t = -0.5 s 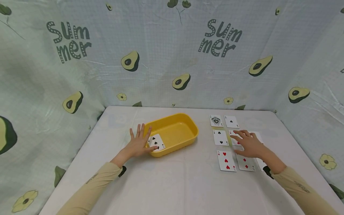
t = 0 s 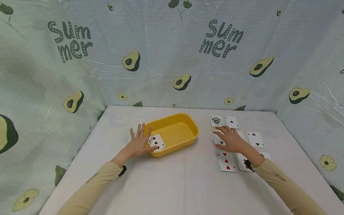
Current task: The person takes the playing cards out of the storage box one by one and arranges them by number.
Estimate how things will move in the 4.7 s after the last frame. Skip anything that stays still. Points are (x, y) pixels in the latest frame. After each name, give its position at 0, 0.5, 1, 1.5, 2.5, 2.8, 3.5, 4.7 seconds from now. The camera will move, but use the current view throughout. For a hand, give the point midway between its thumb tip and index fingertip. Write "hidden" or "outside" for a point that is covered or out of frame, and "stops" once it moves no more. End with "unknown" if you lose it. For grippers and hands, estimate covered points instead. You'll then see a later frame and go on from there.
three of spades playing card: (156, 143) (156, 143) (156, 143) (156, 143) (156, 143) (155, 143) (158, 141) (175, 128)
right hand: (212, 139) (192, 136) (174, 137) (162, 139) (158, 144) (157, 143) (158, 141) (176, 127)

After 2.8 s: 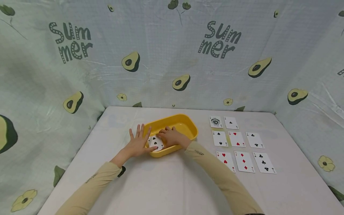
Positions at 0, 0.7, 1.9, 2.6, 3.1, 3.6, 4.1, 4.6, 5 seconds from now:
three of spades playing card: (155, 143) (158, 141) (174, 128) (196, 130) (218, 138) (244, 146) (264, 153) (277, 159) (284, 162)
right hand: (156, 143) (158, 141) (175, 127) (197, 130) (220, 138) (245, 148) (266, 154) (277, 159) (282, 162)

